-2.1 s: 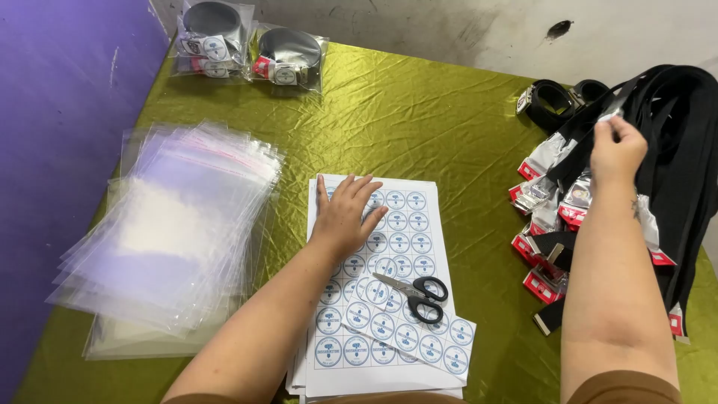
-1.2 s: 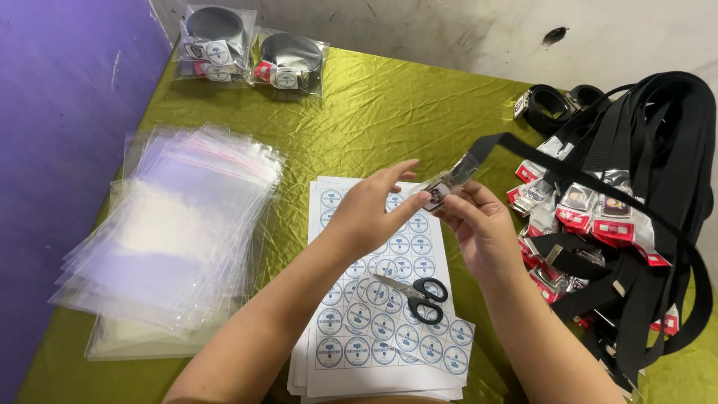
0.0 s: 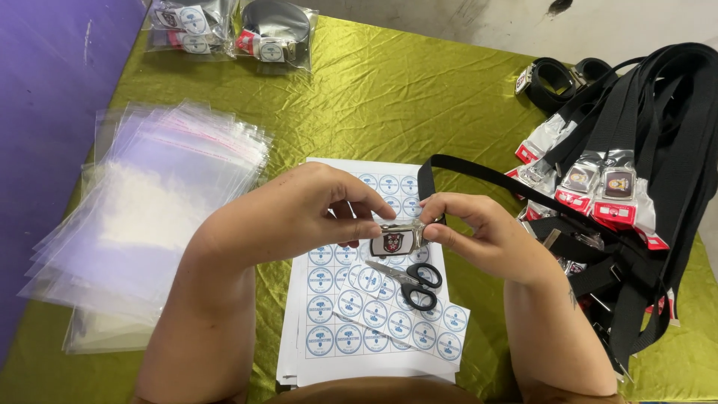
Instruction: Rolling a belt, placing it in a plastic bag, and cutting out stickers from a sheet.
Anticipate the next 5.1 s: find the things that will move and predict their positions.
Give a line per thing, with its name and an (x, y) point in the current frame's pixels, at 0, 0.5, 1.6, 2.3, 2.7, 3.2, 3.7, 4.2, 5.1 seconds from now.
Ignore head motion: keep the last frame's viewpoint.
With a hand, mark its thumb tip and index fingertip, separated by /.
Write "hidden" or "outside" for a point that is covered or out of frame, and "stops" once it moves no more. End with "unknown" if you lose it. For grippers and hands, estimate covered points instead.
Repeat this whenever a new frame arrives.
black belt with metal buckle: (494, 177) (491, 177) (482, 178) (480, 184) (423, 234) (408, 209) (405, 220) (399, 235) (394, 225)
left hand: (377, 236)/(395, 222) (374, 236)/(393, 224) (345, 199)/(361, 197) (407, 238)/(421, 233) (380, 224)/(379, 228) (324, 180)/(298, 207) (379, 149)/(357, 206) (415, 200)/(397, 222) (364, 217)/(368, 225)
right hand: (427, 232)/(422, 228) (428, 237)/(422, 234) (445, 225)/(440, 240) (419, 239)/(426, 254) (445, 226)/(446, 245) (475, 214)/(475, 229) (458, 215)/(458, 233) (419, 229)/(420, 242) (422, 221)/(423, 229)

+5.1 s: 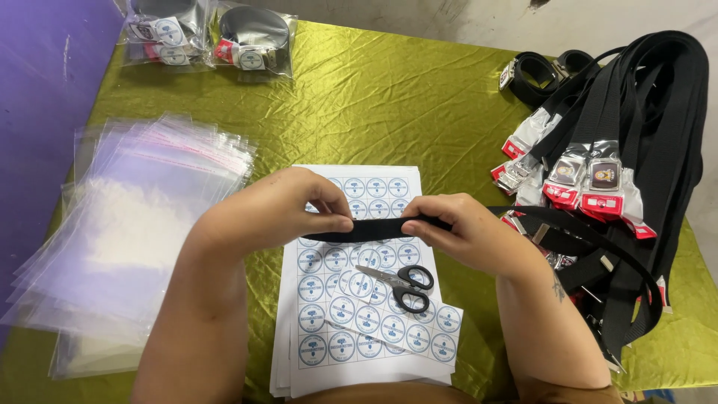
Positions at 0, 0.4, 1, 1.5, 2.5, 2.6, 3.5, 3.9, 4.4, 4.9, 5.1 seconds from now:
black belt with metal buckle: (379, 229) (372, 195) (397, 210) (390, 225) (379, 206) (386, 219) (379, 192) (379, 186) (369, 231) (369, 213) (363, 204)
left hand: (348, 223)/(353, 230) (287, 188)/(299, 192) (378, 204)/(374, 184) (370, 220)/(367, 226) (326, 189)/(325, 195) (366, 202)/(362, 203) (335, 165)/(325, 184) (339, 168)/(332, 183) (348, 238)/(356, 226) (355, 214)/(355, 190) (349, 209)/(354, 172)
right hand: (407, 224)/(409, 231) (457, 197)/(454, 207) (435, 210)/(431, 221) (416, 221)/(417, 230) (444, 206)/(443, 217) (443, 208)/(442, 221) (444, 209)/(442, 222) (449, 203)/(444, 206) (465, 208)/(454, 210) (457, 182)/(461, 160) (462, 174)/(458, 163)

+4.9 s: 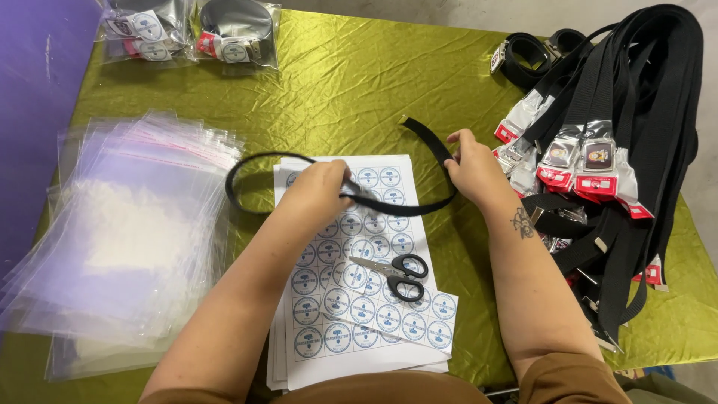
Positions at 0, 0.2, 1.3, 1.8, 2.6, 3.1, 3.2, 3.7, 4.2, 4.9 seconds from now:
black belt with metal buckle: (361, 201) (354, 192) (360, 201) (362, 195) (365, 189) (370, 184) (370, 186) (370, 184) (368, 190) (377, 185)
left hand: (346, 202)/(345, 178) (340, 197)/(344, 160) (348, 211)/(359, 178) (351, 215)/(362, 192) (345, 212)/(359, 188) (354, 214)/(362, 207) (353, 212)/(361, 202) (356, 215)/(360, 208) (351, 213)/(352, 206) (357, 210)/(362, 205)
right hand: (449, 166)/(452, 144) (454, 158)/(450, 147) (400, 213)/(398, 217) (385, 222)/(376, 215) (396, 211)/(391, 212) (385, 220)/(378, 212) (389, 218)/(380, 214) (382, 221)/(376, 214) (395, 208)/(388, 211) (376, 218)/(376, 209)

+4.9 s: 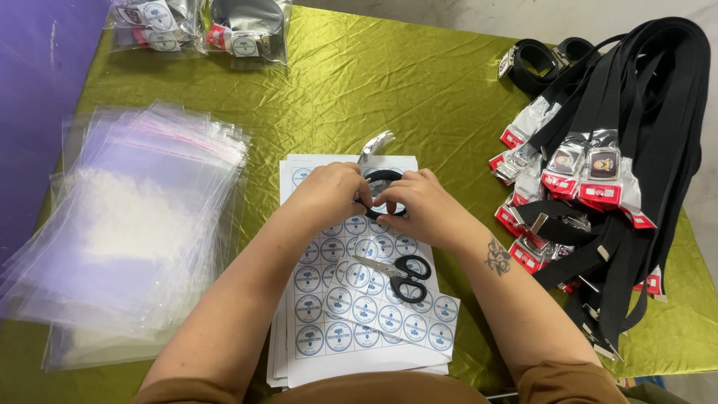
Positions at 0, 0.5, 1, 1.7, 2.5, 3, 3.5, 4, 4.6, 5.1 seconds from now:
black belt with metal buckle: (381, 186) (380, 192) (385, 180) (388, 171) stops
stack of clear plastic bags: (130, 226) (130, 226) (130, 226) (130, 226) (130, 226) (130, 226) (127, 223) (115, 223) (141, 226) (151, 227)
left hand: (361, 211)/(366, 206) (344, 192)/(351, 166) (346, 185)/(354, 158) (209, 126)/(148, 98) (189, 139)/(151, 125) (178, 112)/(152, 90) (248, 127)/(232, 106) (172, 152)/(136, 125) (89, 166)/(41, 148) (75, 193)/(37, 180)
right hand: (380, 219)/(380, 210) (407, 210)/(401, 210) (384, 202)/(409, 188) (394, 198)/(392, 189) (397, 197)/(397, 184) (397, 196)/(398, 183) (397, 195)/(398, 183) (395, 195)/(395, 185) stops

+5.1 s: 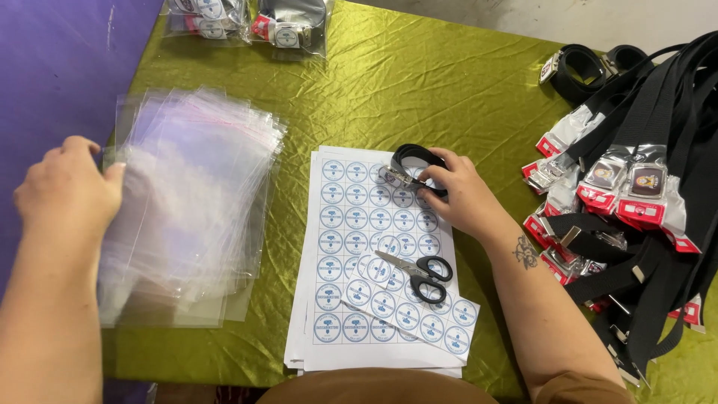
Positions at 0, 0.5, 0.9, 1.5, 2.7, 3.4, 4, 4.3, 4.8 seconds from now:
black belt with metal buckle: (415, 168) (415, 168) (416, 168) (414, 166) (442, 162) (453, 175) (414, 189) (416, 183) (435, 183)
clear plastic bag: hidden (184, 195) (294, 165) (338, 148) (344, 133) (374, 140) (370, 123) (362, 129) (362, 141)
left hand: (120, 166)/(88, 151) (212, 167)/(204, 161) (318, 147)/(320, 145) (388, 213)/(383, 186) (355, 191)/(370, 183) (356, 181)/(371, 161) (369, 183)/(382, 149) (381, 190)/(397, 163) (356, 180)/(370, 150)
right hand: (421, 194)/(420, 186) (422, 194)/(422, 182) (421, 193)/(423, 180) (421, 187)/(424, 178) (448, 189)/(451, 183) (461, 197)/(466, 188) (421, 207)/(425, 199) (426, 204)/(430, 196) (441, 200)/(439, 192)

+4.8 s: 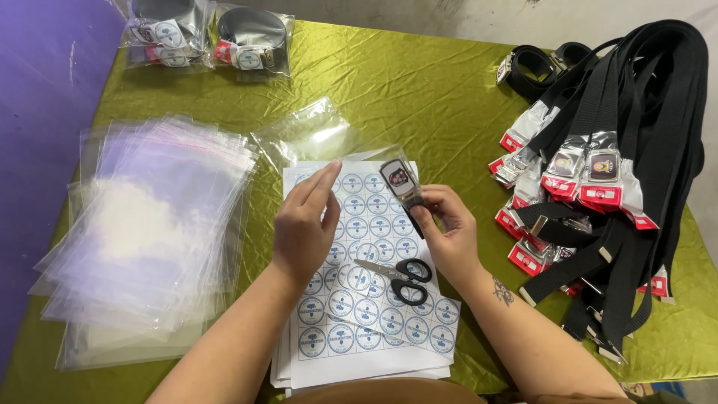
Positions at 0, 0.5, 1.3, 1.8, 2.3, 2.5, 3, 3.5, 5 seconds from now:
black belt with metal buckle: (406, 189) (387, 195) (381, 188) (370, 212) (356, 204) (366, 195) stops
clear plastic bag: (331, 155) (331, 153) (347, 157) (344, 186) (360, 194) (377, 197) (387, 211) stops
left hand: (329, 193)/(339, 163) (343, 196)/(357, 167) (396, 243)/(428, 231) (314, 186)/(329, 163) (351, 220)/(356, 199) (376, 227)/(384, 208) (309, 184)/(343, 170) (323, 190)/(346, 174) (332, 195)/(342, 171)
right hand: (414, 205)/(411, 197) (398, 212)/(401, 204) (399, 214)/(405, 206) (378, 231)/(376, 219) (366, 247)/(371, 214) (379, 237)/(376, 231) (373, 240)/(372, 223) (377, 233)/(377, 211) (370, 238)/(370, 222)

